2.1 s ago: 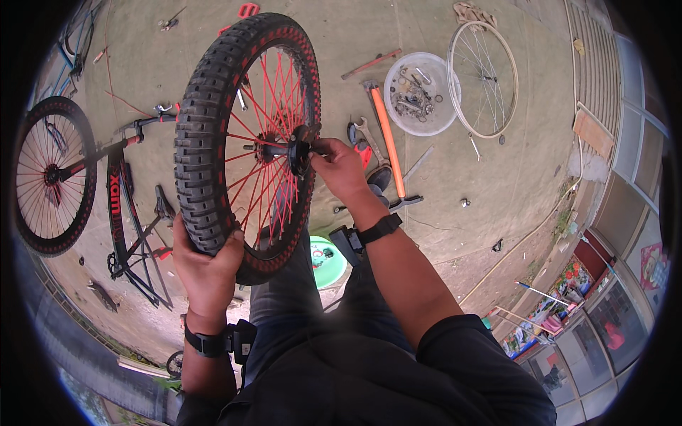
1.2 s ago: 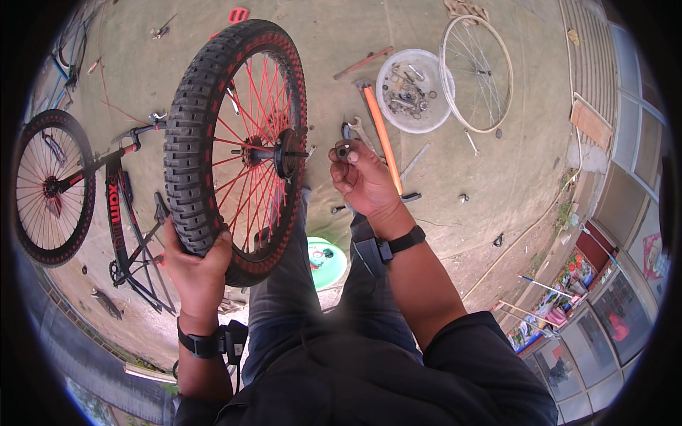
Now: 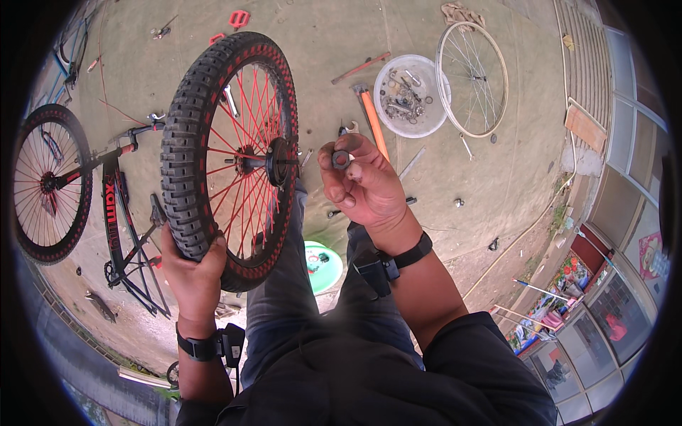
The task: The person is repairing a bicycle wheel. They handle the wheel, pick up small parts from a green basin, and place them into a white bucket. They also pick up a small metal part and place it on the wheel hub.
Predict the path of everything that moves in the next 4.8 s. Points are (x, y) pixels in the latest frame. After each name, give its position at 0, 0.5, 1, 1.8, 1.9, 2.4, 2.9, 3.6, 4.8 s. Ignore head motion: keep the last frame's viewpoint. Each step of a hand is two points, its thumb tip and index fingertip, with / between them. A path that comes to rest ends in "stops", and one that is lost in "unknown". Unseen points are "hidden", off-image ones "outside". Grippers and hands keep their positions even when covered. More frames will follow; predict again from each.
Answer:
bicycle wheel with red spokes and knobby tire: (240, 161) (240, 162) (241, 162) (241, 161) (241, 161) (242, 162) (244, 159) (280, 90) (335, 80)
small round metal axle nut: (341, 160) (338, 163) (336, 165) (328, 164) (328, 164) (328, 166) (333, 164) (394, 178) (421, 167)
left hand: (217, 239)/(196, 219) (217, 240)/(196, 220) (218, 241)/(195, 218) (217, 239)/(196, 217) (218, 239)/(196, 216) (220, 239)/(197, 217) (217, 231)/(197, 212) (253, 109)/(236, 103) (316, 87)/(295, 79)
right hand: (354, 169)/(339, 145) (351, 176)/(338, 147) (346, 179)/(337, 150) (334, 179)/(328, 148) (333, 178)/(329, 145) (331, 179)/(336, 156) (340, 170)/(338, 154) (398, 179)/(396, 171) (425, 168)/(422, 164)

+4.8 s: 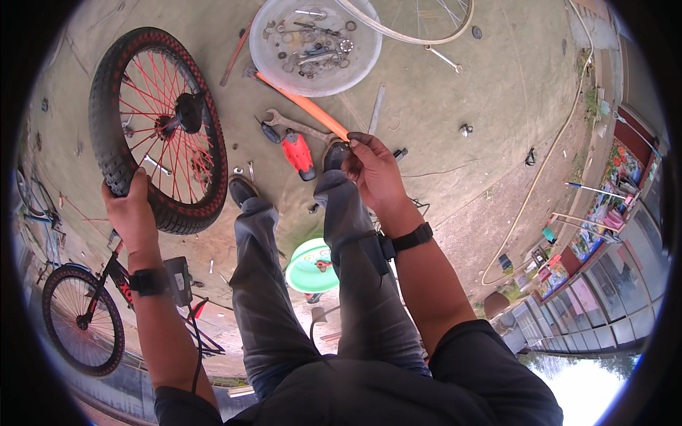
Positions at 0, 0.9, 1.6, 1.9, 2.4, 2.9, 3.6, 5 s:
bicycle wheel with red spokes and knobby tire: (163, 128) (164, 124) (163, 126) (163, 128) (157, 136) (154, 137) stops
small round metal axle nut: (350, 144) (351, 127) hidden hidden hidden hidden hidden hidden
silver ball bearing ring: (346, 46) (346, 46) (346, 46) (346, 46) (346, 46) (346, 46) (338, 34) (322, 24)
left hand: (138, 169)/(127, 170) (136, 167)/(123, 166) (128, 174)/(117, 173) (122, 188)/(106, 182) (113, 215)/(108, 210) (112, 219)/(104, 211) (116, 216)/(104, 209) (115, 228)/(103, 216)
right hand: (355, 142)/(350, 138) (362, 124)/(346, 125) (334, 146)/(332, 131) (339, 113)/(340, 102) (319, 61)/(328, 54) (311, 60)/(326, 46) (323, 42)/(339, 33) (306, 58)/(307, 57)

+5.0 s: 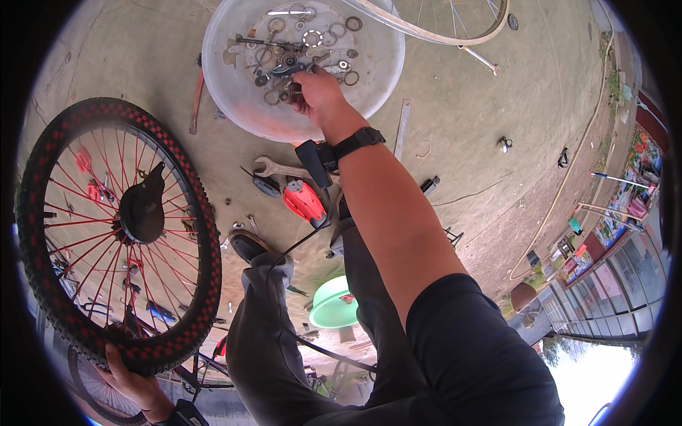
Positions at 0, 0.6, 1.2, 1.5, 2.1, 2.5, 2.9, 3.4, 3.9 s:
small round metal axle nut: hidden hidden hidden hidden (252, 120) (252, 153) (258, 179) (295, 130) (337, 82)
flat silver wrench: hidden (317, 72) (306, 58) stops
right hand: (296, 78)/(298, 75) (297, 78)/(291, 81) (307, 81)/(324, 77) (304, 79)/(310, 77) (255, 115)/(253, 106) (255, 147)/(251, 143) (263, 178)/(260, 176) (266, 181)/(264, 179) (337, 88)/(335, 79)

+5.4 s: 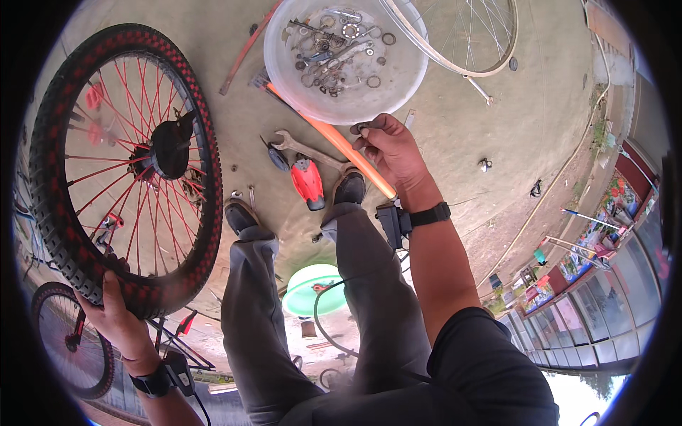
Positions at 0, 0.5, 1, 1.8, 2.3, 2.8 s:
bicycle wheel with red spokes and knobby tire: (134, 165) (128, 179) (119, 194) (114, 204) stops
small round metal axle nut: (360, 128) (334, 212) (302, 292) (271, 309) (269, 295) (266, 287)
left hand: (102, 274)/(94, 258) (123, 257)/(107, 248) (124, 253)/(107, 242) stops
right hand: (366, 131)/(372, 129) (337, 219)/(348, 213) (305, 306)/(296, 276) (275, 321)/(261, 295) (271, 309)/(259, 279) (272, 304)/(258, 274)

